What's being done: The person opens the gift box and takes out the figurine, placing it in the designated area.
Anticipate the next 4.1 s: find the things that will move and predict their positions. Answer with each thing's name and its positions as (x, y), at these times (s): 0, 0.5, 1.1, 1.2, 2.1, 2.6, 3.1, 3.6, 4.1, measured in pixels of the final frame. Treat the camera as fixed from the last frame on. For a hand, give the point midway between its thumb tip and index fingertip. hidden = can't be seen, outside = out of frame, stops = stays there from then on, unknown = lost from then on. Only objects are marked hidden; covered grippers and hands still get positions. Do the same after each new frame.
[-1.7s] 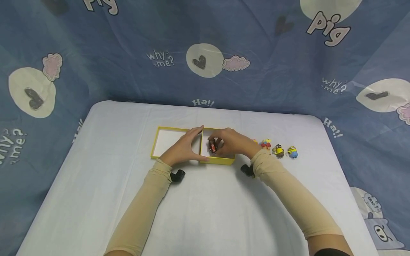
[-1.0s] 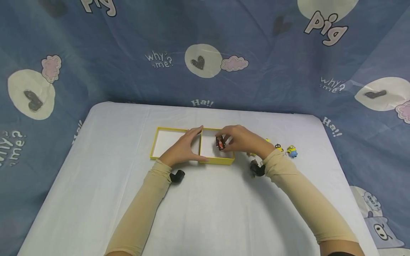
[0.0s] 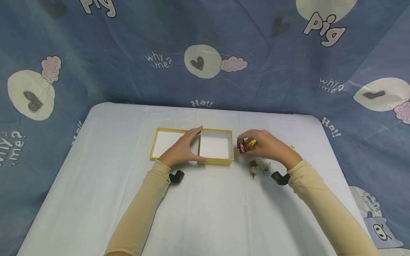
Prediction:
dark-haired figurine in black and red: (242, 146) (250, 149) (259, 153) (261, 154) (274, 161) (278, 166) (279, 169) (280, 169) (278, 166)
right hand: (235, 147) (243, 151) (251, 155) (253, 155) (266, 161) (271, 167) (272, 169) (272, 170) (275, 168)

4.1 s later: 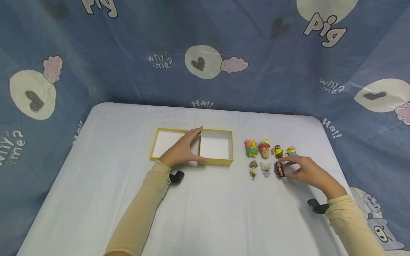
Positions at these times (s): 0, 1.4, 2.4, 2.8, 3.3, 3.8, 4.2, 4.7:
right hand: (276, 169) (228, 145) (201, 155) (203, 157) (215, 157) (216, 157) (213, 153) (213, 145)

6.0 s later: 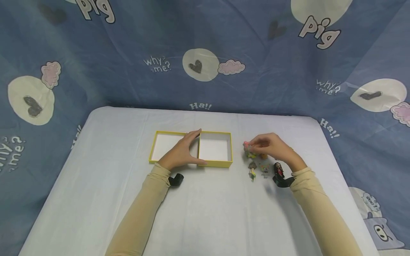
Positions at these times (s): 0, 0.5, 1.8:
small pale gray figurine: (248, 151) (262, 152) (289, 166)
right hand: (243, 148) (255, 149) (280, 164)

